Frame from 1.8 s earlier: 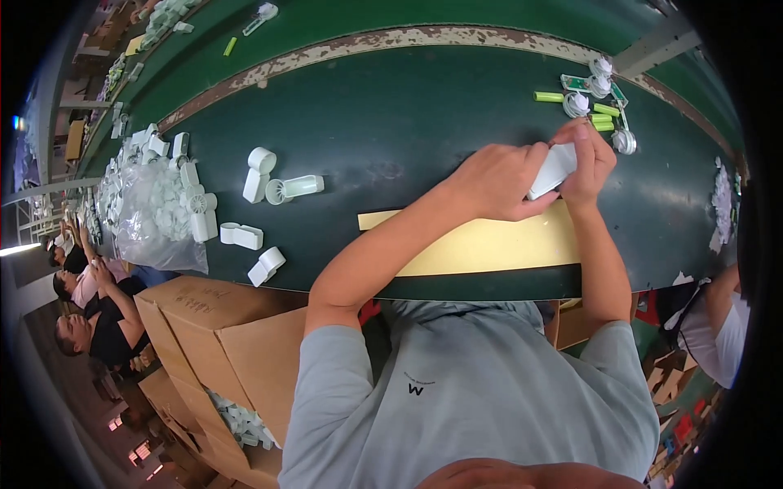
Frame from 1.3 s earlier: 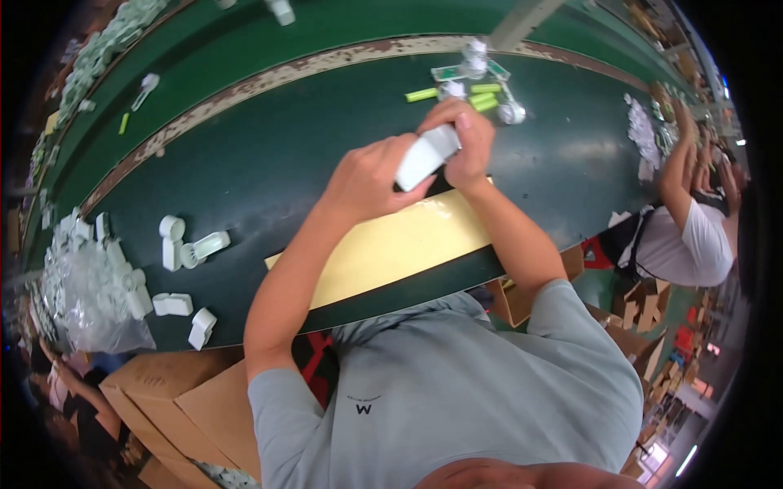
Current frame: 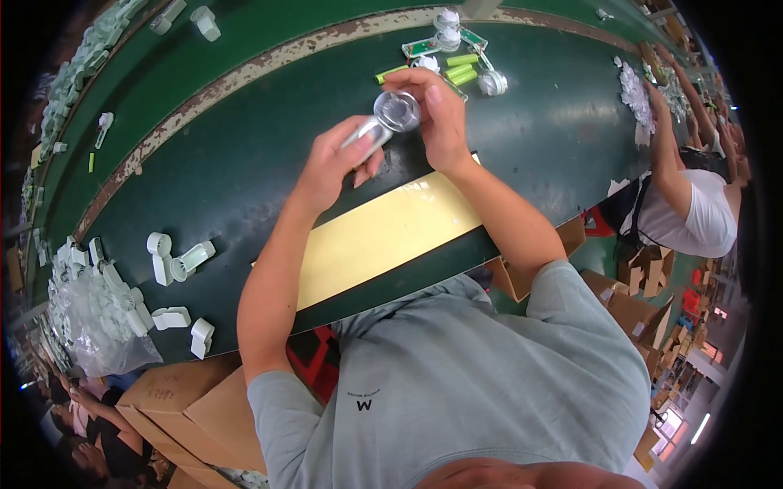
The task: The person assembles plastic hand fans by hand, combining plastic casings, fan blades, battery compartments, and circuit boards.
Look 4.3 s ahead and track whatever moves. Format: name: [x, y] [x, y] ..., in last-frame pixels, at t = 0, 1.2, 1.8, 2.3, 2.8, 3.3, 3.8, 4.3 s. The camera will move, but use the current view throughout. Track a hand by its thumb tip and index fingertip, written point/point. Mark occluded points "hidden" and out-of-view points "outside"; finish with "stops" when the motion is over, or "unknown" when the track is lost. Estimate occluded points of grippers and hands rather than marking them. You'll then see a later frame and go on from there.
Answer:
assembled mint hand fan: [383, 122] [318, 133] [303, 136] [405, 138] [620, 107] [620, 107] [620, 107] hidden
left hand: [364, 132]/[389, 129] [320, 94]/[335, 88] [306, 101]/[323, 81] [312, 112]/[334, 102] [317, 105]/[323, 94] [302, 87]/[302, 93] [287, 68]/[284, 72] [176, 163]/[156, 142]
right hand: [426, 85]/[390, 77] [354, 131]/[359, 107] [345, 135]/[349, 101] [373, 152]/[376, 141] [575, 102]/[551, 112] [343, 218]/[329, 211] [382, 183]/[372, 180] [415, 141]/[408, 132]

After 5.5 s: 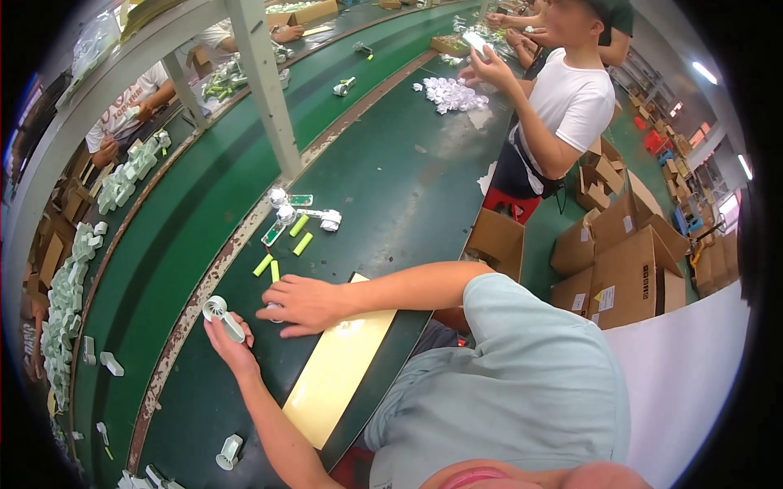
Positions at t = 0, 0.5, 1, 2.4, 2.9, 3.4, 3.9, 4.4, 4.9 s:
mint fan back casing: [224, 318] [227, 316] [230, 338] [235, 310] [233, 309] [210, 314] [196, 328] [180, 344] [233, 319]
fan front cover with blades and circuit board: [276, 307] [246, 299] [226, 311] [283, 341] [287, 337] [266, 318] [225, 353] [227, 357] [268, 342]
lime green battery: hidden hidden [236, 349] [248, 309] [241, 310] [215, 302] [200, 320] [185, 339] [239, 318]
yellow-backed foam pad sheet: [341, 361] [341, 361] [341, 361] [341, 361] [341, 361] [341, 361] [327, 359] [320, 355] [321, 362]
left hand: [213, 316]/[221, 310] [223, 311]/[212, 297] [217, 321]/[233, 298] [229, 307]/[224, 287] [244, 308]/[217, 291] [221, 300]/[204, 282] [195, 331]/[179, 305] [193, 340]/[179, 313] [243, 322]/[237, 297]
right hand: [284, 330]/[261, 313] [251, 320]/[231, 291] [215, 333]/[195, 295] [296, 358]/[298, 342] [298, 354]/[301, 338] [309, 364]/[298, 357] [308, 439]/[290, 432] [305, 449]/[295, 443] [321, 342]/[319, 336]

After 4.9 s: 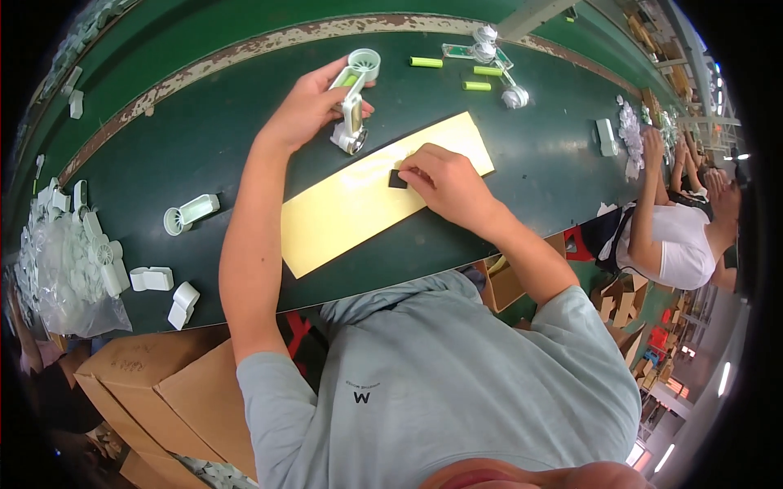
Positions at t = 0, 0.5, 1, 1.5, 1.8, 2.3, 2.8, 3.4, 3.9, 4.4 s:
mint fan back casing: [355, 75] [358, 86] [364, 86] [391, 98] [373, 105] [371, 105] [371, 105] [344, 74] [349, 59] [410, 112]
fan front cover with blades and circuit board: [351, 128] [344, 141] [342, 138] [361, 142] [358, 140] [360, 136] [359, 134] [334, 128] [365, 106] [426, 83]
lime green battery: [350, 81] [350, 93] [354, 92] [379, 102] hidden hidden hidden hidden hidden hidden
small black foam pad: [398, 178] [400, 189] [401, 183] [382, 134] [368, 101] [364, 99] hidden hidden hidden hidden
left hand: [354, 88]/[366, 63] [349, 103]/[360, 66] [352, 98]/[362, 75] [373, 108]/[387, 86] [359, 109]/[385, 100] [354, 104]/[386, 99] [365, 104]/[386, 102] [328, 76]/[346, 66] [338, 70]/[344, 48] [376, 86]/[406, 91]
right hand: [408, 178]/[410, 170] [411, 201]/[399, 177] [408, 199]/[406, 177] [426, 145]/[421, 122] [389, 101]/[383, 89] [378, 96]/[375, 88] [378, 98]/[374, 94] [346, 161]/[373, 108] [365, 133]/[377, 99] [443, 97]/[442, 71]

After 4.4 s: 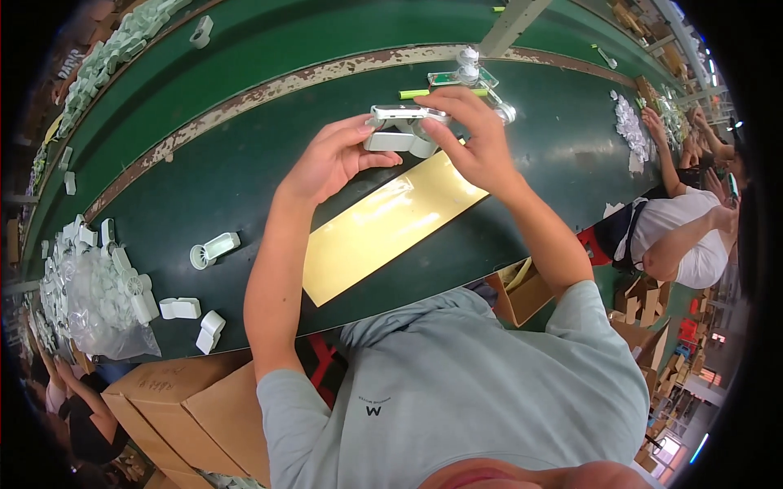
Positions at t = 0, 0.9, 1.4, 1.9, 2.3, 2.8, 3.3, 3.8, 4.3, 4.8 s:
mint fan back casing: [399, 143] [394, 135] [375, 136] [374, 137] [357, 140] [369, 141] [384, 129] [397, 126] [387, 129] [378, 125]
fan front cover with blades and circuit board: [409, 115] [407, 115] [381, 121] [377, 130] [359, 134] hidden hidden hidden hidden hidden
left hand: [365, 124]/[394, 124] [395, 129]/[404, 119] [376, 123]/[378, 108] [386, 139]/[385, 118] [381, 134]/[372, 127] [392, 147]/[378, 143] [398, 145]/[383, 123] [408, 151]/[370, 144] [408, 149]/[380, 122] [397, 131]/[378, 123]
right hand: [426, 125]/[421, 101] [426, 131]/[420, 105] [410, 141]/[400, 116] [395, 95]/[387, 122] [393, 98]/[384, 121] [405, 98]/[395, 119] [417, 84]/[397, 101] [428, 66]/[402, 96] [424, 71]/[397, 96] [419, 56]/[380, 97]

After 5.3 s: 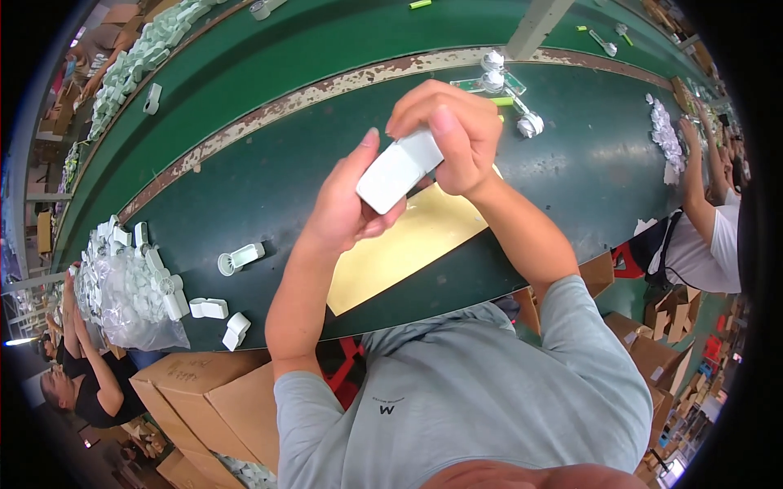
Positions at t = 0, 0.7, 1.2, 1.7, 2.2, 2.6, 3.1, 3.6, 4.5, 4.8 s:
mint fan back casing: [400, 170] [425, 173] [407, 142] [346, 50] [303, 57] stops
mint fan back casing: [241, 258] [241, 258] [241, 258] [241, 258] [247, 257] [273, 200] [389, 150] [385, 144] [383, 149] [395, 149]
fan front cover with blades and circuit board: [527, 120] [527, 120] [527, 120] [527, 120] [527, 112] [538, 132] [514, 146] [405, 139] [411, 127] [425, 126]
lime green battery: [497, 122] [497, 122] [497, 122] [497, 122] [497, 122] [497, 122] [463, 134] [382, 147] [373, 127] [395, 127]
left hand: [371, 133]/[416, 172] [425, 188]/[401, 144] [418, 162]/[385, 127] [330, 111]/[307, 96] [253, 268]/[247, 224] [282, 213]/[267, 186] [371, 115]/[378, 124] [362, 120]/[399, 126] [349, 118]/[401, 120] [367, 122]/[406, 127]
right hand: [439, 118]/[405, 128] [467, 124]/[423, 138] [424, 92]/[403, 105] [335, 53]/[355, 70] [517, 115]/[532, 95] [532, 134]/[545, 133] [512, 132]/[494, 126] [419, 142]/[409, 116] [435, 118]/[417, 97] [444, 124]/[426, 100]

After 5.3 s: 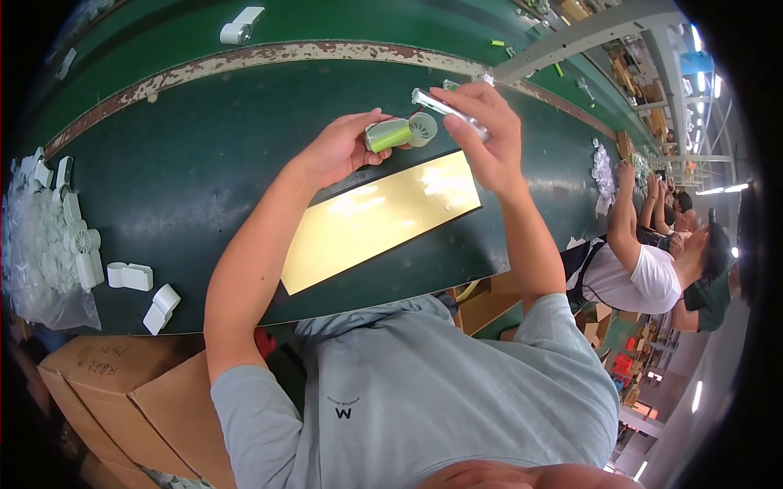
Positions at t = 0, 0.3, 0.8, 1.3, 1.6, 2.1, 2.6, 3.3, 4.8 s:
mint fan back casing: [401, 132] [401, 135] [405, 128] [405, 131] [410, 148] [376, 116] [376, 116] [381, 127] [369, 141]
fan front cover with blades and circuit board: [449, 114] [452, 121] [458, 111] [463, 118] [453, 120] [385, 91] [379, 87] [381, 98] [384, 107]
lime green battery: [390, 139] [406, 139] [387, 127] [390, 130] [398, 146] [371, 118] [372, 114] [377, 127] hidden
yellow-backed foam pad sheet: [380, 219] [380, 219] [380, 219] [380, 219] [380, 219] [380, 219] [350, 201] [339, 216] [339, 216]
small black foam pad: hidden hidden hidden hidden hidden hidden hidden [382, 200] [372, 139]
left hand: [377, 104]/[402, 122] [380, 108]/[408, 129] [370, 99]/[406, 122] [371, 118]/[386, 124] [379, 137]/[393, 135] [371, 116]/[379, 105] [380, 106]/[392, 105] [376, 123]/[386, 106] [364, 139]/[385, 125]
right hand: [449, 121]/[438, 93] [450, 125]/[441, 98] [450, 119]/[443, 97] [438, 124]/[437, 106] [431, 127]/[433, 112] [372, 230]/[368, 216] [272, 279]/[259, 257] [385, 202]/[382, 197] [391, 144]/[386, 126]

